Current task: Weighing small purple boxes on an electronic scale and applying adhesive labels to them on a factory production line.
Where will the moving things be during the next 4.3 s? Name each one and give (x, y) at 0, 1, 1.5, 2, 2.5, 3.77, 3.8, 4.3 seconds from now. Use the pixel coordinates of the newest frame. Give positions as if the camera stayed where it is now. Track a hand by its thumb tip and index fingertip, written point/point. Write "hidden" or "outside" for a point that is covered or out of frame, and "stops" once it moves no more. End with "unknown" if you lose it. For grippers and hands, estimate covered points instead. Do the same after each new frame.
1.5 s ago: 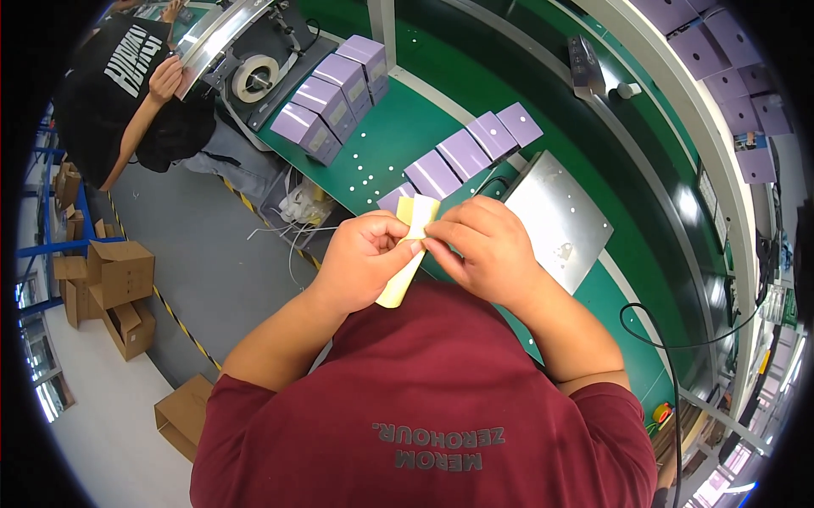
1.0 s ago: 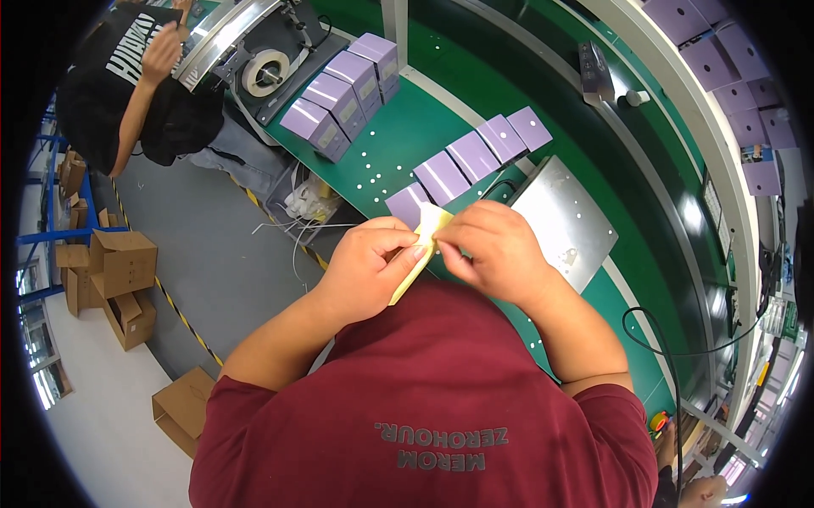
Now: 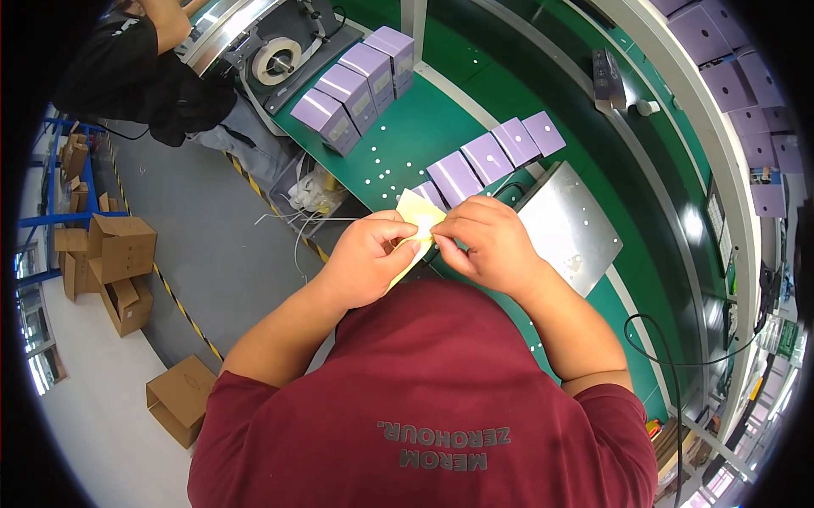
yellow sticker sheet: (416, 231) (403, 239) (369, 285) (432, 228) (531, 223) (325, 242) (329, 236) (487, 210)
row of four purple boxes: (501, 151) (501, 151) (501, 151) (493, 152) (631, 249) (603, 248) stops
small purple box: (427, 196) (427, 196) (427, 196) (418, 186) (593, 187) (654, 244) stops
left hand: (416, 243)/(419, 243) (402, 248)/(415, 240) (368, 286)/(374, 284) (409, 223)/(422, 222) (525, 183)/(532, 187) (331, 230)/(327, 229) (338, 227)/(334, 226) (489, 211)/(489, 206)
right hand: (444, 239)/(441, 233) (431, 241)/(429, 233) (437, 221)/(437, 211) (537, 130)/(532, 129) (624, 294)/(669, 253) (615, 317)/(613, 310) (608, 320)/(607, 312) (594, 303)/(625, 303)

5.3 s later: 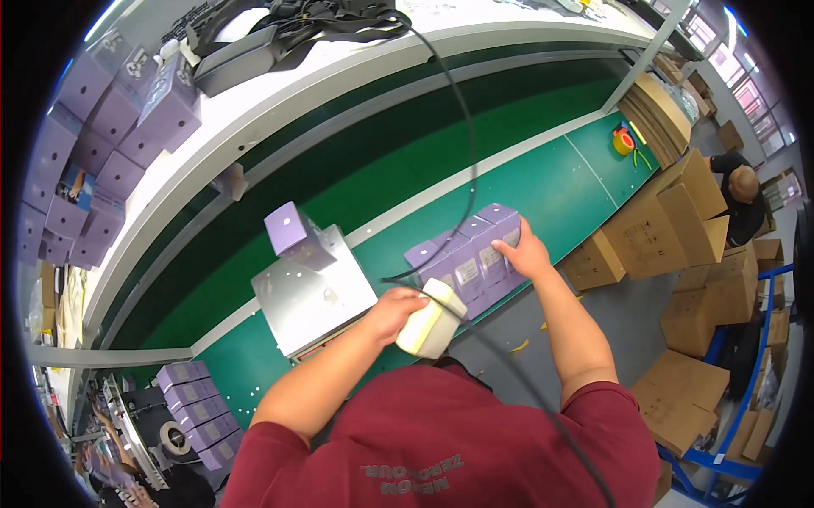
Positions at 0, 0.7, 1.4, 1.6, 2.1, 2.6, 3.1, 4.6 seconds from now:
yellow sticker sheet: (431, 320) (332, 383) (289, 450) (284, 443) (300, 399) (336, 290) (311, 307) (311, 307)
row of four purple boxes: (468, 260) (494, 233) stops
small purple box: (293, 234) (293, 230) (406, 247) (422, 241) (458, 237) stops
left hand: (427, 302)/(432, 303) (305, 397)/(309, 391) (281, 448)/(286, 450) (272, 444)/(278, 446) (294, 412)/(290, 410) (332, 426)/(325, 419) (344, 404)/(338, 396) (293, 414)/(296, 402)
right hand: (494, 246)/(516, 217) (310, 256)/(314, 194) (404, 284)/(402, 250) (422, 280)/(415, 254) (322, 384)/(296, 346) (356, 260)/(361, 256) (398, 279)/(398, 265) (302, 367)/(295, 354)

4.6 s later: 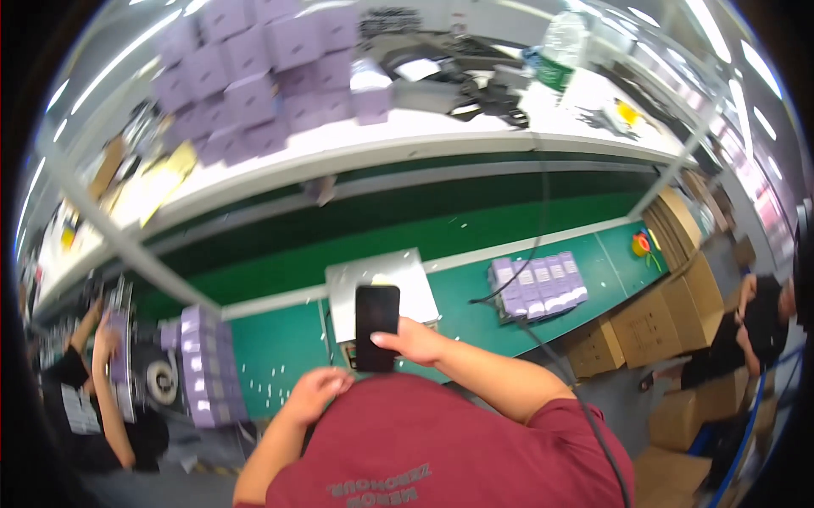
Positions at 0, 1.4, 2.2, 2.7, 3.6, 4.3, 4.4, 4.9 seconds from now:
yellow sticker sheet: (383, 282) (383, 282) (383, 282) (383, 294) (384, 313) (390, 321) stops
row of five purple boxes: (210, 366) (210, 366) (210, 366) (212, 363) (273, 342) stops
black smartphone: (376, 326) (557, 117) hidden hidden hidden hidden hidden hidden
left hand: (341, 385)/(345, 377) (360, 378)/(360, 378) (215, 432)/(222, 432) (217, 408)/(225, 407) (271, 420)/(274, 420) (333, 358)/(326, 343) (352, 340)/(345, 328) (385, 302)/(373, 290)
right hand: (379, 338)/(369, 330) (564, 104)/(567, 99) (424, 307)/(421, 303) (203, 306)/(210, 305) (376, 293)/(385, 274) (427, 313)/(433, 314) (427, 323)/(431, 327) (447, 334)/(447, 338)

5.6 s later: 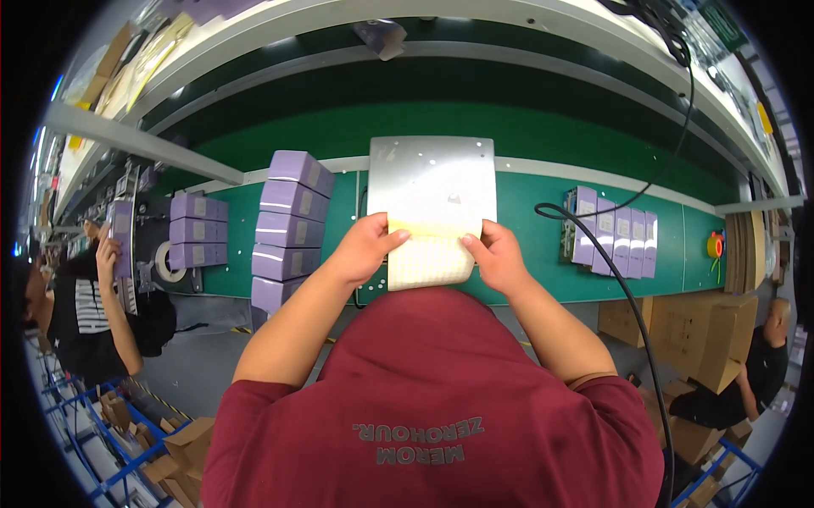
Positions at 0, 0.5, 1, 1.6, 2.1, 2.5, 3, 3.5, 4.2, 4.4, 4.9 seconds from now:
yellow sticker sheet: (430, 254) (339, 293) (345, 292) (313, 321) (343, 305) (345, 305) (320, 297) (345, 294) (299, 307) (294, 322) (311, 343)
left hand: (411, 229)/(413, 221) (326, 282)/(321, 264) (277, 299)/(277, 293) (292, 300)/(289, 290) (265, 303)/(262, 301) (279, 306)/(274, 295) (297, 322)/(300, 300) (343, 320)/(330, 287) (298, 313)/(299, 306) (288, 327)/(288, 319) (299, 350)/(301, 346)
right hand: (464, 231)/(463, 234) (345, 279)/(352, 276) (357, 273)/(365, 272) (313, 300)/(320, 297) (342, 284)/(356, 282) (349, 286)/(357, 283) (336, 282)/(329, 280) (346, 291)/(330, 256) (307, 294)/(285, 294) (294, 315)/(282, 315) (295, 329)/(287, 330)

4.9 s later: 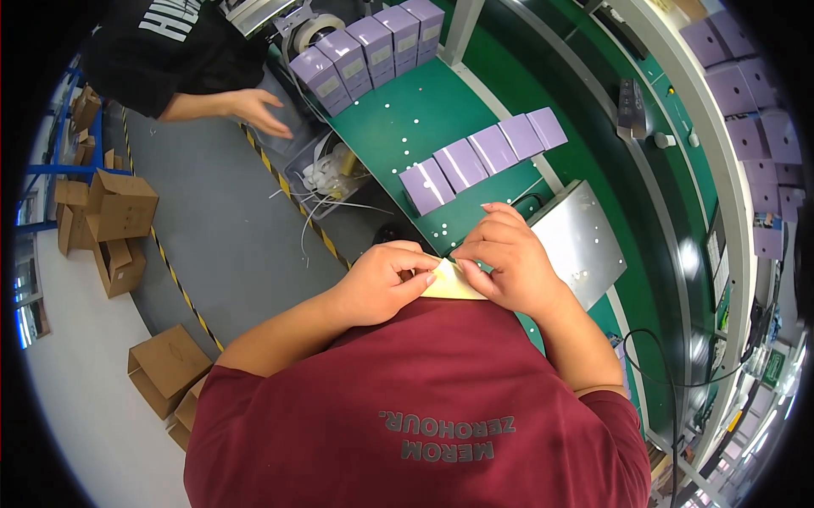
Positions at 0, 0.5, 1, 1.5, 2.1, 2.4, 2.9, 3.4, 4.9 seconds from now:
yellow sticker sheet: (449, 282) (424, 253) (435, 261) (441, 251) (455, 224) (461, 225) (469, 221) (462, 206) (480, 204)
left hand: (431, 277)/(435, 273) (417, 256)/(420, 255) (427, 267)/(426, 264) (424, 259)/(427, 264) (457, 229)/(455, 235) (465, 229)/(464, 232) (452, 217)/(454, 220) (463, 211)/(460, 215) (477, 207)/(484, 208)
right hand: (462, 263)/(459, 257) (437, 255)/(437, 243) (452, 256)/(447, 250) (472, 170)/(469, 166) (476, 225)/(473, 213) (480, 229)/(478, 222) (507, 158)/(504, 154) (484, 212)/(485, 201) (503, 207)/(502, 200)

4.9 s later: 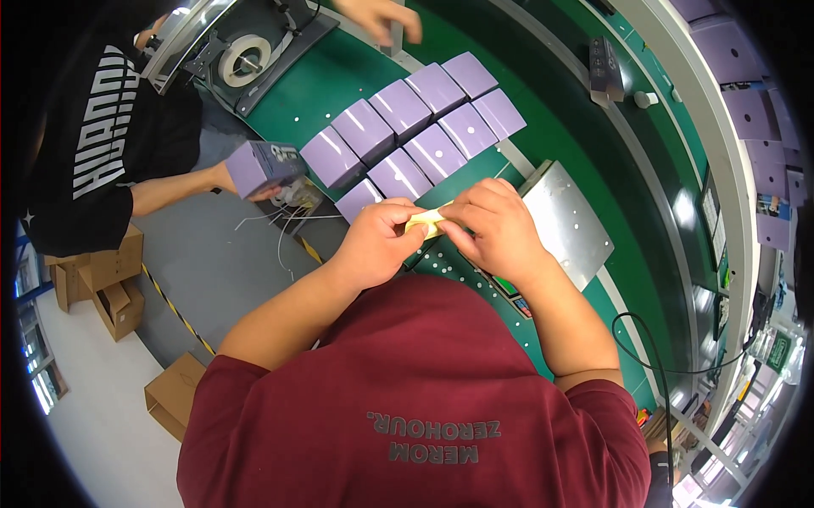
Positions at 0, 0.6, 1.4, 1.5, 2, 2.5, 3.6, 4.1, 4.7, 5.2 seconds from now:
yellow sticker sheet: (426, 224) (434, 281) (420, 240) (419, 242) (355, 246) (334, 242) (341, 261) (338, 246) (395, 261) (512, 311)
left hand: (424, 226)/(433, 225) (405, 281)/(412, 281) (394, 225)/(411, 222) (392, 229)/(408, 223) (357, 241)/(370, 241) (318, 242)/(330, 235) (339, 246)/(355, 240) (321, 254)/(333, 254) (358, 243)/(365, 233) (334, 169)/(323, 138)
right hand: (451, 223)/(448, 217) (509, 130)/(511, 128) unknown

